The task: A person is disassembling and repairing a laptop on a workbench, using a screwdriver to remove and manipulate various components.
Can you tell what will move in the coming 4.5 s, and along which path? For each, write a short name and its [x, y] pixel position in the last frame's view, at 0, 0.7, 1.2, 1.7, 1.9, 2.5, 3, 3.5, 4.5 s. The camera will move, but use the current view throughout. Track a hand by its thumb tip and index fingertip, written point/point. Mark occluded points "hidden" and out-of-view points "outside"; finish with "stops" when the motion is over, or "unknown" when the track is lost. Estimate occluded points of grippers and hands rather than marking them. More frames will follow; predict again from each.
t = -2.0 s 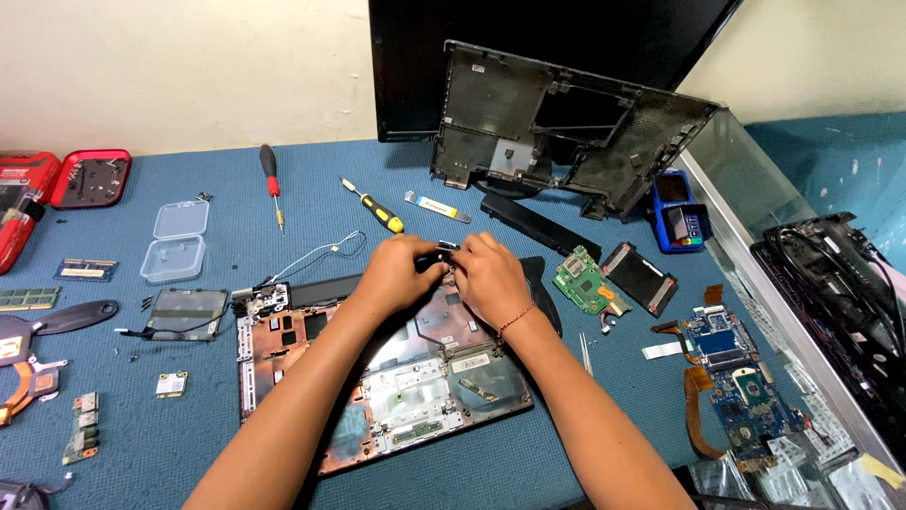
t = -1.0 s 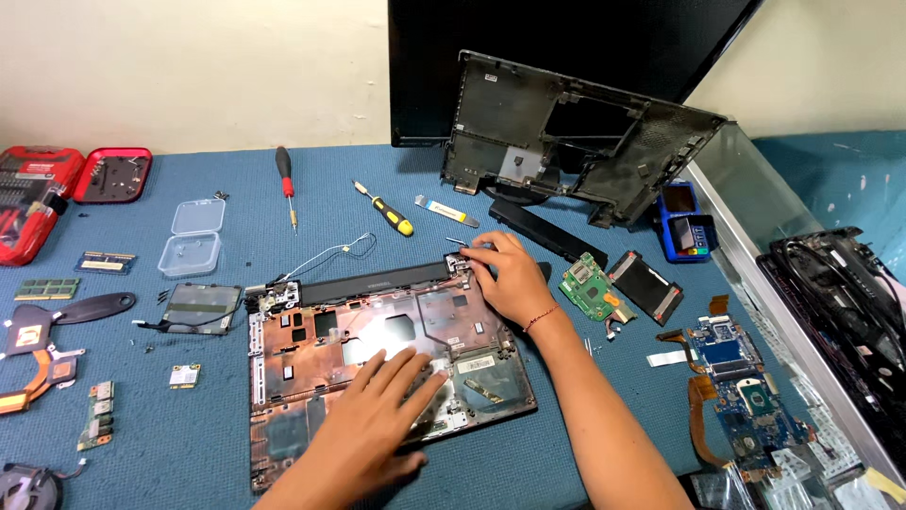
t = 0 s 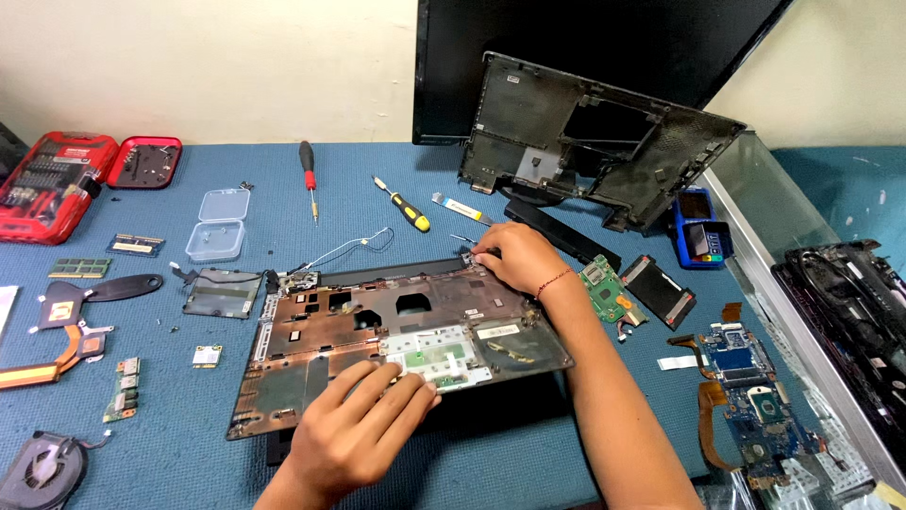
laptop chassis with copper-coloured inner frame: [399, 340] [403, 352] [405, 347] [400, 355] [402, 355] [400, 356] [401, 358] [402, 357] [400, 370]
left hand: [436, 400]/[429, 391] [431, 423]/[436, 412] [428, 408]/[432, 402] [431, 422]/[425, 425] [433, 428]/[425, 419] [294, 282]/[290, 276] [298, 282]/[296, 278] [294, 282]/[296, 277] [254, 372]/[244, 336]
right hand: [476, 258]/[476, 255] [503, 264]/[477, 258] [495, 259]/[476, 257] [486, 266]/[476, 256] [486, 268]/[476, 256] [487, 276]/[475, 258] [484, 268]/[476, 256] [484, 262]/[480, 256] [543, 391]/[544, 382]

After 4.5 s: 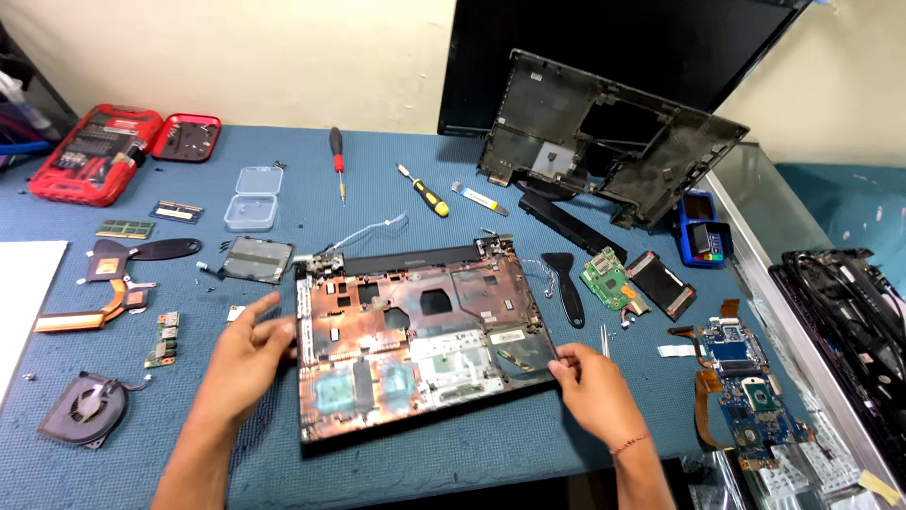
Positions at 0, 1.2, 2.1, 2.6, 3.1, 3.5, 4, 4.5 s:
laptop chassis with copper-coloured inner frame: [422, 337] [412, 347] [441, 275] [445, 268] [451, 269] [452, 278] [444, 283] [433, 268]
left hand: [289, 328]/[279, 298] [472, 491]/[495, 468] [540, 346]/[561, 353] [548, 317]/[554, 329] [367, 351]/[334, 277] [325, 323]/[340, 278] [342, 250]/[324, 222] [319, 250]/[315, 224]
right hand: [553, 366]/[553, 359] [370, 220]/[376, 206] [528, 259]/[517, 245] [580, 311]/[592, 286] [582, 314]/[592, 292] [567, 336]/[576, 321] [555, 350]/[568, 338] [549, 344]/[552, 320]

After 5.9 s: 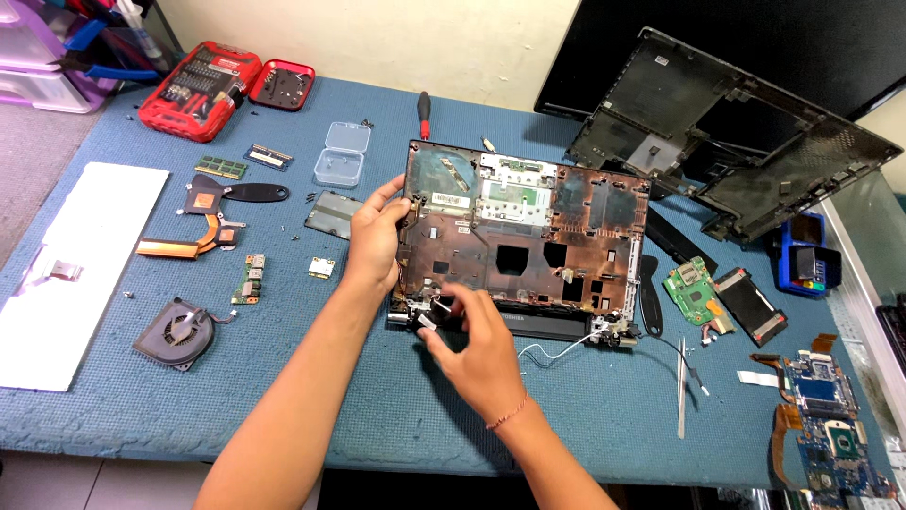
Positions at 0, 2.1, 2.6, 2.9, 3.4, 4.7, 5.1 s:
yellow and black handled tool: [491, 147] [491, 147] [503, 158] [504, 107] [507, 246] [500, 258] [495, 264]
left hand: [407, 204]/[404, 180] [436, 318]/[423, 186] [433, 314]/[416, 188] [427, 315]/[417, 195] [427, 304]/[422, 227] [435, 241]/[430, 230] [436, 247]/[424, 243]
right hand: [424, 332]/[442, 295] [533, 280]/[524, 323] [494, 164]/[512, 159] [499, 113]/[495, 114] [501, 242]/[491, 241] [489, 258]/[480, 257] [489, 266]/[478, 262]

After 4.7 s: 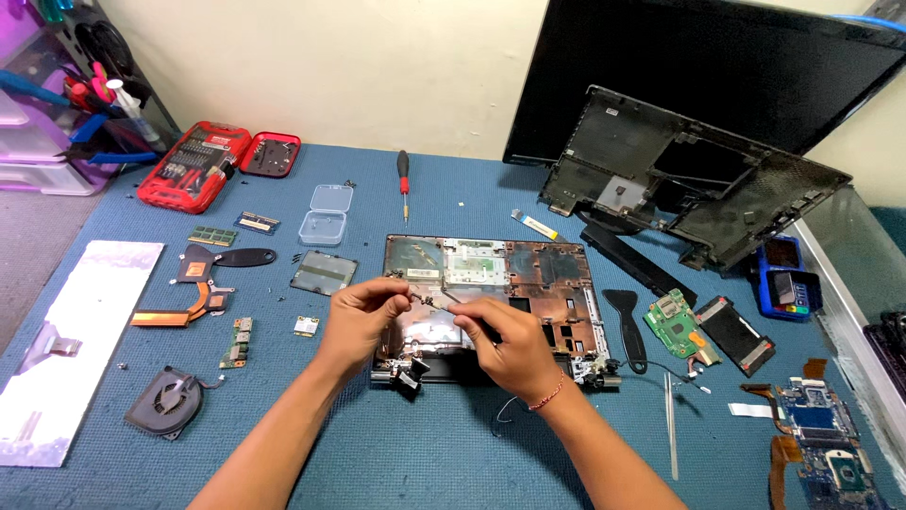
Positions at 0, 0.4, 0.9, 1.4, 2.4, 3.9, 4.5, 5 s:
yellow and black handled tool: [464, 315] [460, 321] [457, 324] [466, 315] [401, 456] [396, 456] [387, 437] [435, 395]
left hand: [408, 299]/[403, 288] [410, 304]/[399, 300] [416, 315]/[404, 303] [393, 304]/[368, 263] [408, 336]/[375, 243] [381, 421]/[399, 277] [382, 401]/[395, 277] [398, 407]/[401, 284]
right hand: [453, 316]/[445, 316] [453, 323]/[444, 321] [459, 326]/[452, 327] [459, 342]/[468, 328] [421, 462]/[419, 455] [418, 449]/[418, 457] [410, 439]/[410, 448] [434, 407]/[436, 411]

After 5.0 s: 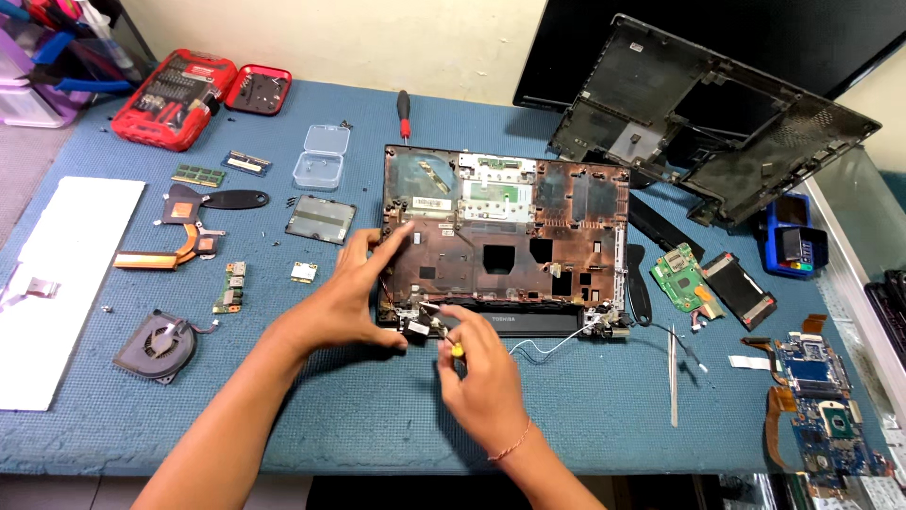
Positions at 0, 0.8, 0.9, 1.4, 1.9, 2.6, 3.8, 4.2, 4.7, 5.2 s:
yellow and black handled tool: [449, 337] [632, 245] [650, 226] [646, 251] [638, 259] [640, 259] [643, 266] [504, 326] [473, 310] [442, 311]
left hand: [406, 353]/[410, 226] [407, 344]/[412, 234] [406, 345]/[413, 235] [406, 339]/[421, 241] [409, 334]/[422, 244] [403, 315]/[412, 285] [405, 326]/[399, 280] [403, 329]/[400, 279] stops
right hand: [445, 352]/[447, 355] [609, 241]/[621, 232] [630, 228]/[638, 219] [626, 256]/[631, 248] [616, 259]/[619, 250] [622, 260]/[620, 255] [627, 286]/[622, 261] [500, 341]/[501, 316] [464, 316]/[460, 304] [436, 315]/[435, 301]

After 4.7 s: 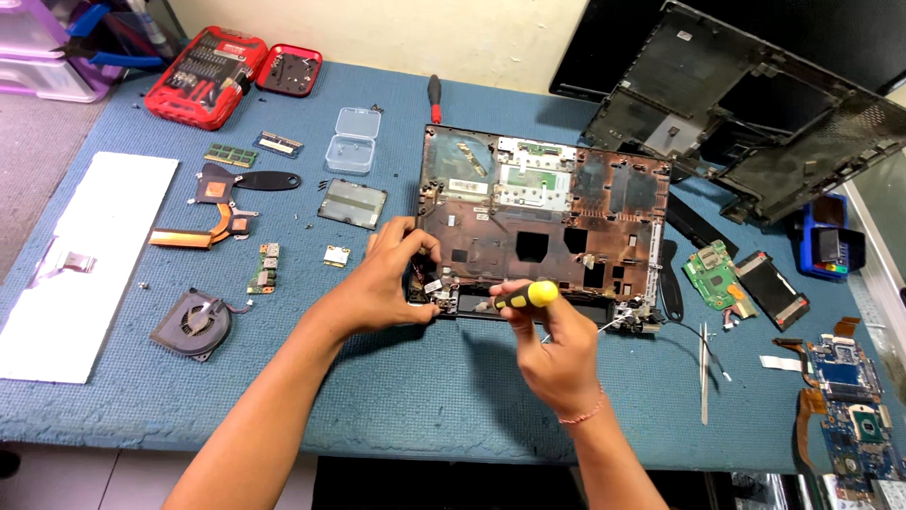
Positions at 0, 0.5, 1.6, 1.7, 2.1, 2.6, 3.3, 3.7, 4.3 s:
yellow and black handled tool: [517, 299] [484, 298] [446, 300] [451, 311] [447, 334] [445, 344] [445, 312] [445, 317] [445, 325]
right hand: [508, 305]/[503, 291] [478, 302]/[476, 288] [451, 304]/[432, 287] [447, 326]/[447, 311] [448, 379]/[448, 365] [434, 381]/[444, 360] [440, 329]/[457, 307] [424, 342]/[433, 322] [439, 347]/[465, 331]

